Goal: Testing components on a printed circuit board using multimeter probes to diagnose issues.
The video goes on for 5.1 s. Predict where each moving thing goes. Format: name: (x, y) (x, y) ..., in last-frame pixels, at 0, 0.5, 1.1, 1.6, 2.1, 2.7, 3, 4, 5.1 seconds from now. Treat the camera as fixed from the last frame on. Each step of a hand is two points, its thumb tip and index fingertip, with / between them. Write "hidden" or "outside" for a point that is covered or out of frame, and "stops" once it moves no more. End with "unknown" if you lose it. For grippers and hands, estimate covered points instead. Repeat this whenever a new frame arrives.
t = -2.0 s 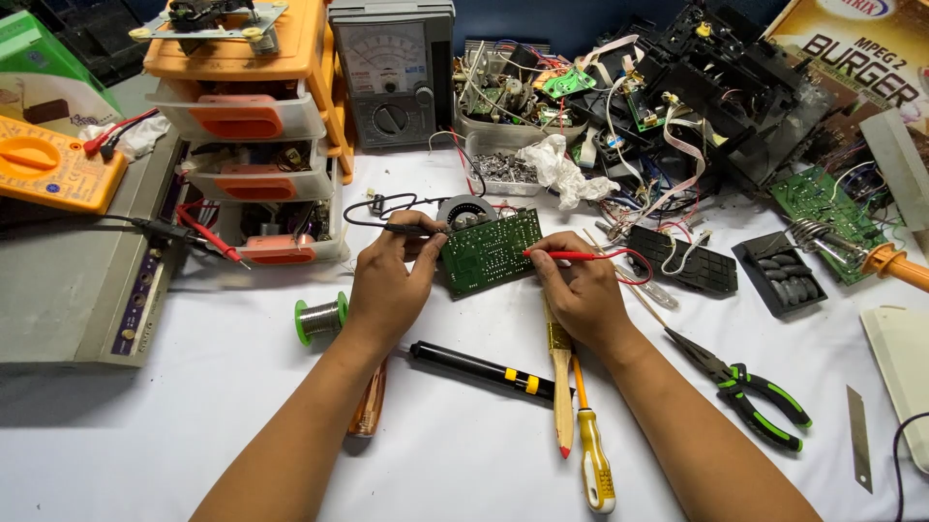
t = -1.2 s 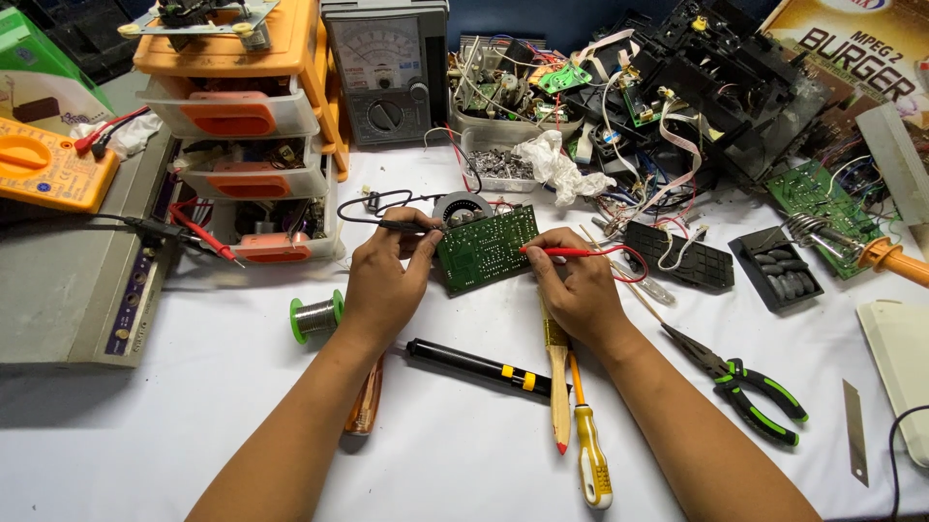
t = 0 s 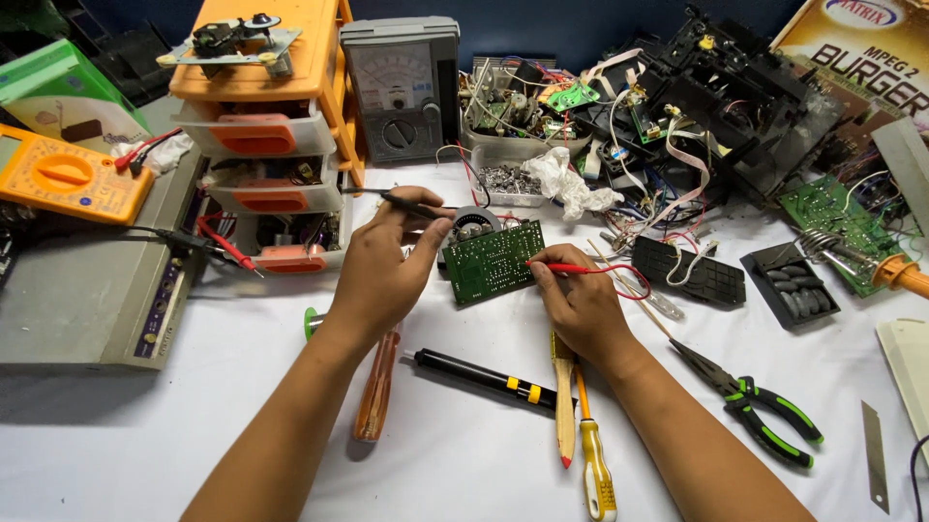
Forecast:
red multimeter probe: (566, 268) (569, 266) (570, 265) (570, 266) (568, 265) (599, 245) (611, 199) (552, 236) (549, 237)
black multimeter probe: (414, 207) (463, 206) (456, 231) stops
left hand: (447, 220)/(437, 208) (487, 221)/(486, 214) (481, 235)/(480, 227) (481, 235)/(480, 227) (480, 237)/(479, 226) stops
right hand: (536, 264)/(533, 263) (542, 263)/(534, 262) (542, 261)/(536, 261) (542, 260)/(536, 261) (541, 263)/(535, 263) (566, 239)/(562, 241) (581, 197)/(580, 197) (518, 237)/(522, 233) (519, 235)/(521, 230)

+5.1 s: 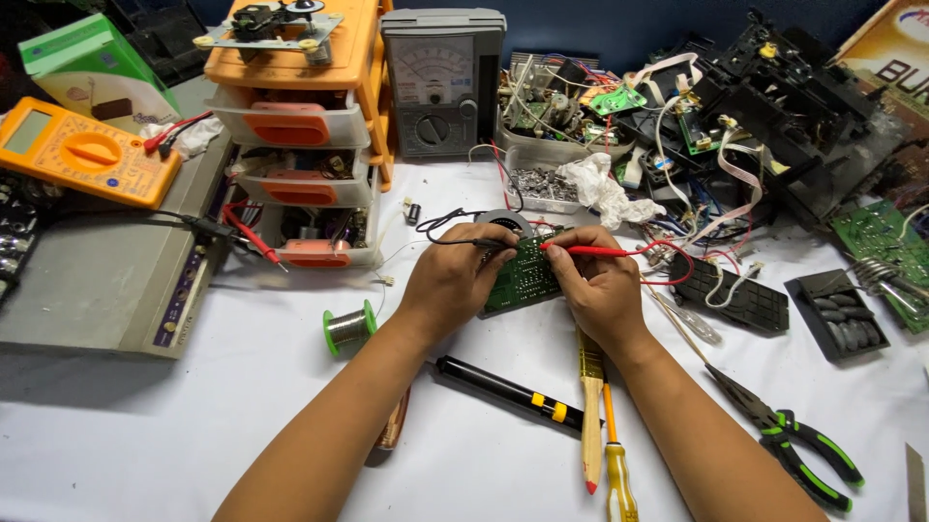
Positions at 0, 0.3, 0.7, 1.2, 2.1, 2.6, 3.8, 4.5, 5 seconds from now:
red multimeter probe: (586, 249) (606, 249) (603, 251) (593, 258) (591, 255) (573, 231) (563, 239) (564, 239) (555, 242)
black multimeter probe: (491, 242) (490, 246) (499, 255) (493, 249) (499, 224) (494, 250) (499, 257) (495, 257) (493, 246)
left hand: (509, 249)/(511, 241) (513, 251)/(515, 244) (514, 261)/(521, 253) (515, 254)/(520, 247) (531, 275)/(529, 249) (501, 252)/(514, 240) (510, 259)/(512, 263) (517, 252)/(514, 244) (511, 248)/(505, 254)
right hand: (555, 245)/(557, 240) (575, 244)/(578, 242) (569, 249)/(573, 244) (556, 253)/(559, 245) (555, 260)/(563, 238) (624, 227)/(611, 213) (612, 225)/(603, 223) (612, 226)/(604, 229) (601, 235)/(597, 236)

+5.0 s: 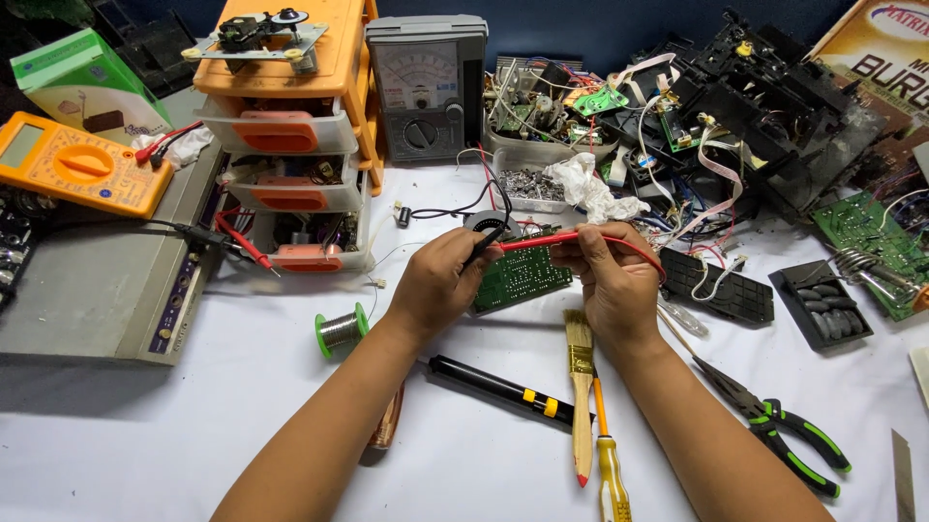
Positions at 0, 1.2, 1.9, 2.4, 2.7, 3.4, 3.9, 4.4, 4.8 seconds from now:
red multimeter probe: (543, 241) (540, 241) (549, 234) (545, 236) (554, 243) (591, 224) (586, 252) stops
black multimeter probe: (482, 245) (456, 225) (466, 246) (471, 250) (476, 253) (473, 239) (480, 245) stops
left hand: (500, 246)/(494, 253) (469, 234)/(479, 225) (501, 257)/(489, 253) (501, 253)/(489, 257) (506, 256)/(492, 260) (494, 248)/(493, 239) (501, 249)/(500, 241) (504, 253)/(506, 247) (504, 254)/(506, 246)
right hand: (587, 232)/(583, 233) (592, 222)/(590, 221) (605, 217)/(602, 220) (592, 225)/(586, 213) (551, 247)/(543, 232) (565, 229)/(571, 218) (560, 253)/(564, 245) stops

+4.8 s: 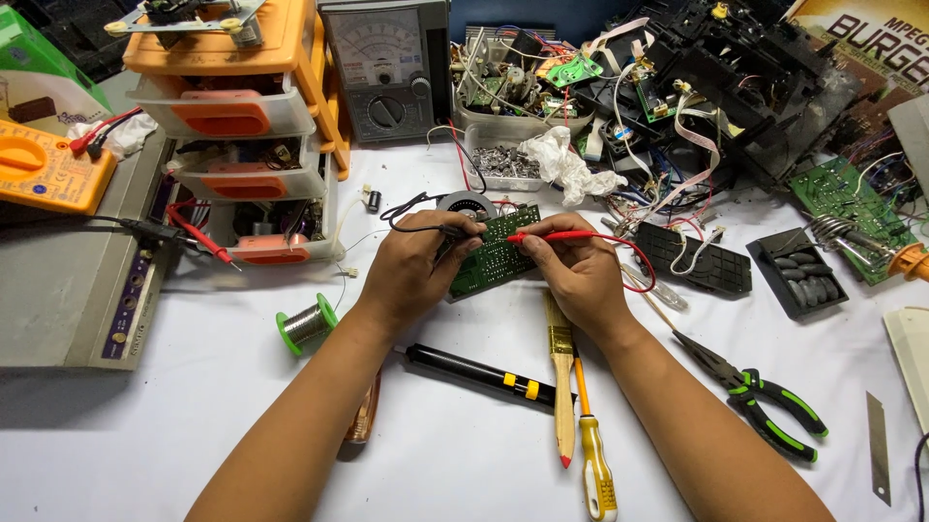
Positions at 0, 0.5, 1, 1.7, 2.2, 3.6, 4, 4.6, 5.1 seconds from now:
right hand: (531, 238)/(535, 230) (532, 238)/(534, 230) (532, 239)/(533, 231) (543, 230)/(546, 224) (544, 229)/(547, 224) (537, 234)/(540, 229) (537, 235)/(540, 230) (545, 225)/(548, 221) (544, 226)/(547, 220)

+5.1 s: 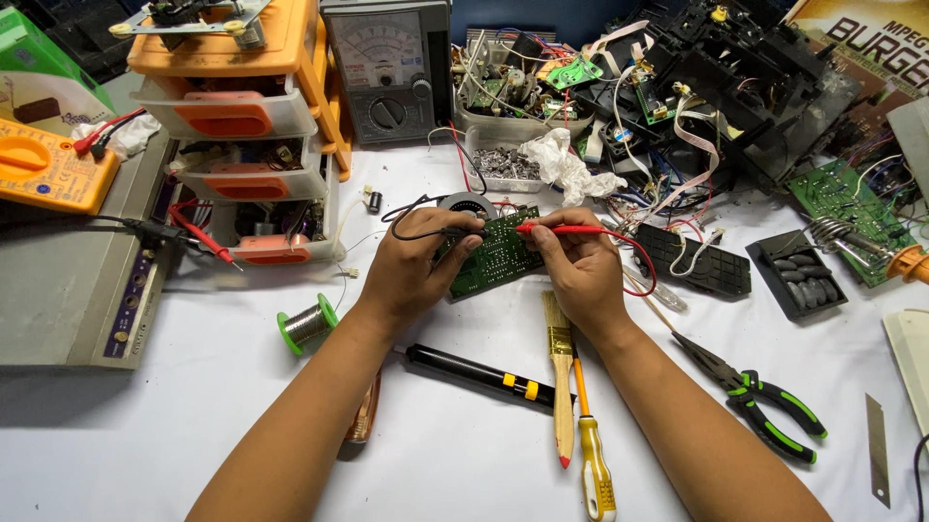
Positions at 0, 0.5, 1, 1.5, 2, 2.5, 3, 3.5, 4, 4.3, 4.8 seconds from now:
right hand: (544, 227)/(547, 221) (532, 232)/(537, 225) (538, 236)/(540, 231) (529, 240)/(531, 233) (532, 242)/(533, 235) (531, 242)/(533, 235) (528, 242)/(529, 237) (528, 243)/(530, 238) (526, 242)/(528, 234) (525, 241)/(527, 236) (536, 243)/(537, 237)

